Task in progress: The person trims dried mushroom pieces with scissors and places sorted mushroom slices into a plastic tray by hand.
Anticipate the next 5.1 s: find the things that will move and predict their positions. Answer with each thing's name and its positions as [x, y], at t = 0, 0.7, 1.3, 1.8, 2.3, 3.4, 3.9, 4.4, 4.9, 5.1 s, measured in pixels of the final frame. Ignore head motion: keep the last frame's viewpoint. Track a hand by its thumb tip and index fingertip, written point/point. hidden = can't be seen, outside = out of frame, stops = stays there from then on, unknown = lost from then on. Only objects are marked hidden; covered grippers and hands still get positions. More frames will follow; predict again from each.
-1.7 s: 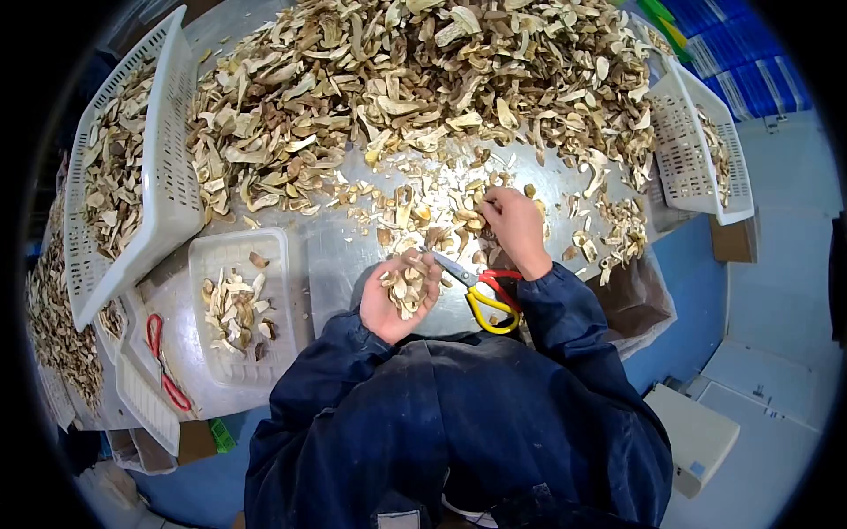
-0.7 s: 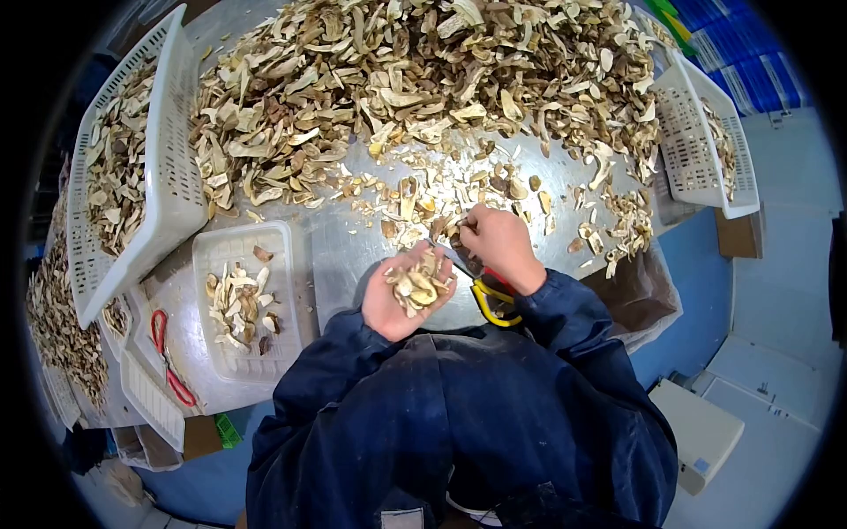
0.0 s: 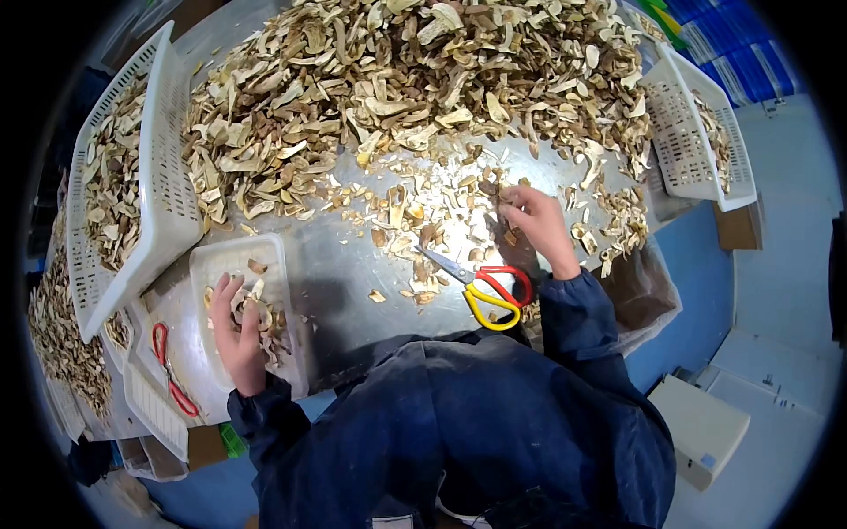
small bunch of dried mushroom slices: hidden hidden hidden hidden hidden [415, 289] [423, 314] [411, 329] [394, 326] [389, 303]
left hand: [250, 307]/[242, 280] [419, 251]/[442, 244] [408, 249]/[427, 237] [400, 257]/[415, 250] [404, 284]/[415, 277] [386, 275]/[420, 261] [404, 283]/[428, 275] [395, 288]/[427, 297] [393, 296]/[418, 293] [388, 275]/[403, 265]
right hand: [505, 209]/[505, 197] [468, 198]/[470, 195] [473, 153]/[481, 152] [548, 126]/[542, 128] [521, 139]/[518, 149] [419, 293]/[401, 299] [466, 281]/[415, 276] [528, 220]/[528, 206] [445, 257]/[444, 245] [444, 259]/[441, 250]

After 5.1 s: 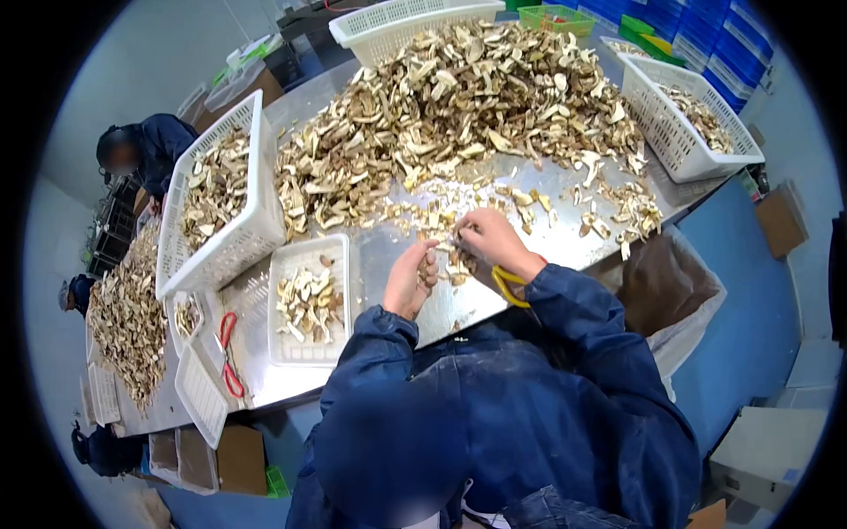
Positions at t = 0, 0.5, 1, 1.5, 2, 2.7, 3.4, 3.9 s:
small bunch of dried mushroom slices: [425, 270] [411, 244] [400, 242] [404, 235] [414, 242] [437, 225] [433, 228] [426, 235]
left hand: [423, 242]/[436, 240] [396, 216]/[406, 202] [384, 220]/[387, 202] [397, 215]/[403, 200] [413, 221]/[421, 210] [432, 225]/[441, 217] [436, 228]/[436, 217] [415, 220]/[431, 221]
right hand: [465, 232]/[464, 229] [481, 222]/[480, 217] [518, 99]/[525, 96] [461, 139]/[460, 115] [499, 191]/[494, 189] [444, 215]/[437, 231] [444, 226]/[445, 223] [445, 232]/[442, 235]

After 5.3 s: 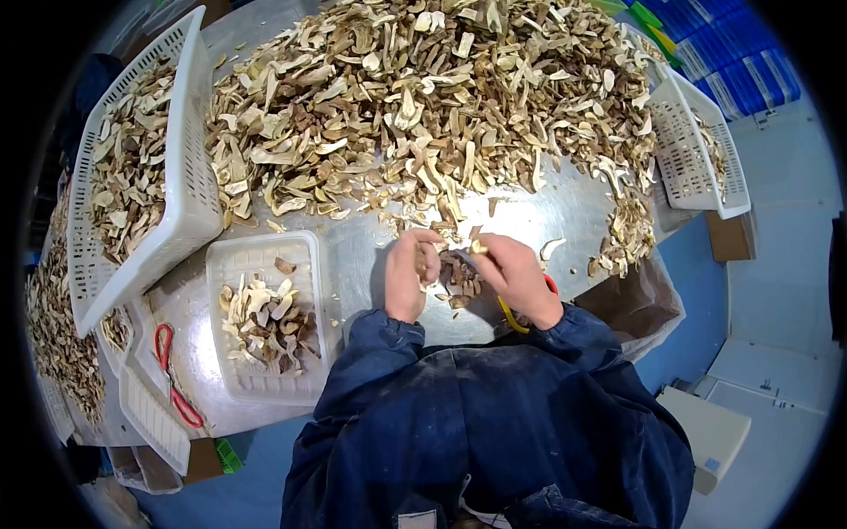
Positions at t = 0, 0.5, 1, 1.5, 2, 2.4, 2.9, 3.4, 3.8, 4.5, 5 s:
small bunch of dried mushroom slices: [425, 262] [411, 265] [440, 245] [459, 257] [459, 258] [459, 259] [413, 267] [399, 255] [417, 265] [432, 272] [394, 262]
left hand: [407, 230]/[438, 243] [403, 224]/[417, 226] [446, 246]/[445, 234] [466, 259]/[465, 245] [469, 264]/[467, 250] [470, 263]/[467, 251] [415, 241]/[426, 221] [388, 230]/[394, 217] [414, 235]/[421, 221] [438, 244]/[452, 243] [380, 231]/[384, 219]
right hand: [473, 259]/[477, 244] [458, 204]/[465, 204] [467, 245]/[464, 239] [478, 250]/[479, 243] [488, 245]/[476, 244] [484, 242]/[479, 246] [479, 186]/[489, 187] [446, 209]/[459, 212] [461, 218]/[463, 230] [456, 252]/[455, 242] [567, 230]/[569, 222]

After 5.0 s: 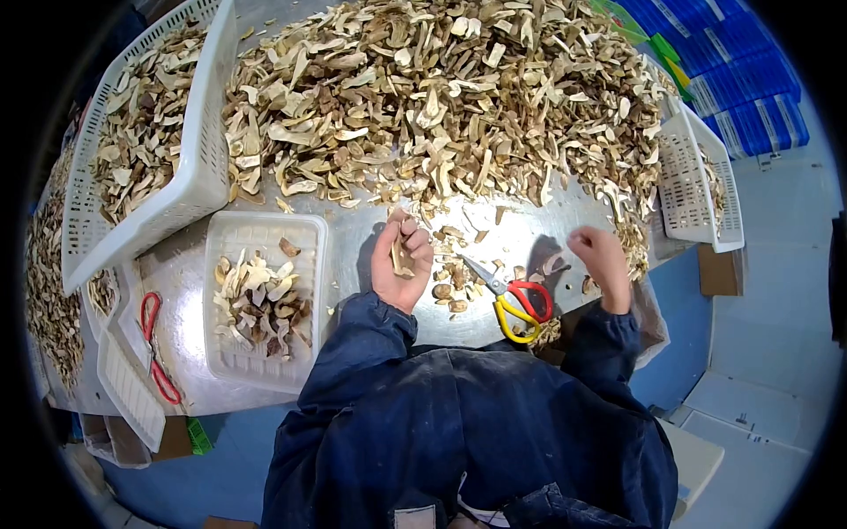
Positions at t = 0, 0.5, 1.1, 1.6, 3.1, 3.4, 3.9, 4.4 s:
scissors with red and yellow handles: [507, 295] [507, 295] [507, 295] [507, 296] [514, 321] [521, 325] [561, 289] [616, 296]
small bunch of dried mushroom slices: [401, 257] [403, 249] [426, 261] [433, 268] [470, 276] [464, 296] hidden hidden
left hand: [391, 224]/[397, 212] [390, 220]/[395, 216] [422, 224]/[432, 209] [438, 238]/[448, 220] [472, 285]/[471, 288] [464, 306]/[463, 306] [319, 312]/[290, 274] [555, 296]/[562, 253]
right hand: [570, 245]/[572, 239] [450, 224]/[454, 223] [446, 223]/[457, 220] [525, 323]/[528, 295] [499, 343]/[512, 318] [509, 347]/[521, 309] [540, 301]/[542, 279] [599, 303]/[592, 280]

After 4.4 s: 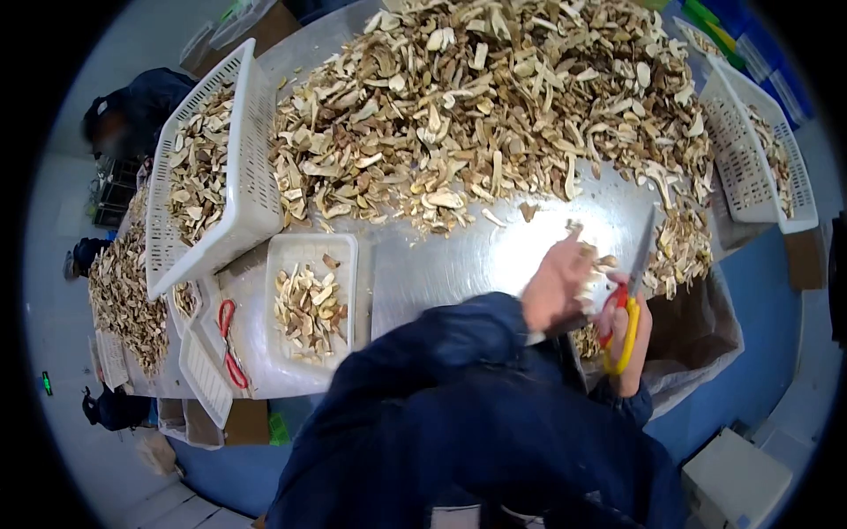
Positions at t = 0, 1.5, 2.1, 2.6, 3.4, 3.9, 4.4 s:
scissors with red and yellow handles: [630, 294] [507, 313] [535, 302] [540, 304] [543, 298] [510, 309] [501, 314]
short dried mushroom slice: hidden [464, 256] [399, 279] [433, 235] [433, 254] [431, 277] [455, 296]
long curved dried mushroom slice: hidden [452, 209] [452, 209] [452, 209] [452, 210] [430, 234] [449, 258]
left hand: [589, 297]/[591, 249] [461, 270]/[453, 255] [398, 274]/[406, 265] [445, 242]/[443, 225] [451, 222]/[457, 212] [434, 239]/[437, 220] [458, 263]/[454, 245]
right hand: [614, 303]/[613, 277] [493, 342]/[507, 302] [525, 317]/[512, 305] [527, 319]/[519, 302] [530, 315]/[524, 299] [494, 336]/[503, 302] [484, 335]/[493, 308]

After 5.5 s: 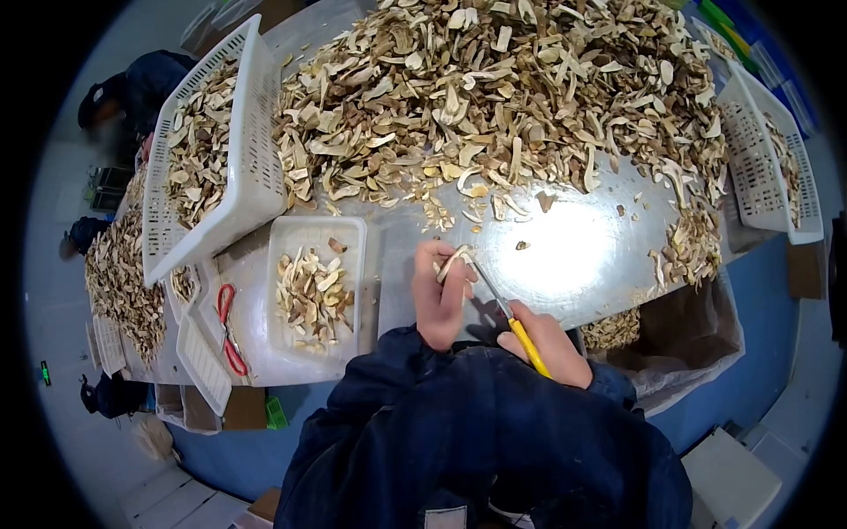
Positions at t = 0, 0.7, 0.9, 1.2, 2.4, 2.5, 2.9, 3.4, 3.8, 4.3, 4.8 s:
scissors with red and yellow handles: [510, 316] [534, 308] [549, 312] [551, 296] [551, 311] [553, 308] [552, 302] [555, 299] stops
pale dried mushroom slice: hidden hidden hidden hidden hidden hidden [481, 179] [487, 229] [459, 200] hidden hidden
left hand: [460, 260]/[454, 252] [426, 212]/[428, 208] [463, 181]/[458, 176] [471, 196]/[462, 193] [489, 171]/[489, 160] [476, 173]/[476, 165] [483, 177]/[484, 167] [473, 213]/[495, 217] [462, 203]/[457, 195] [420, 163]/[422, 158] [460, 195]/[450, 184]
right hand: [497, 341]/[507, 317] [522, 325]/[520, 313] [537, 329]/[536, 316] [536, 311]/[540, 300] [540, 325]/[539, 324] [541, 322]/[539, 321] [539, 316]/[540, 310] [537, 318]/[550, 297] stops

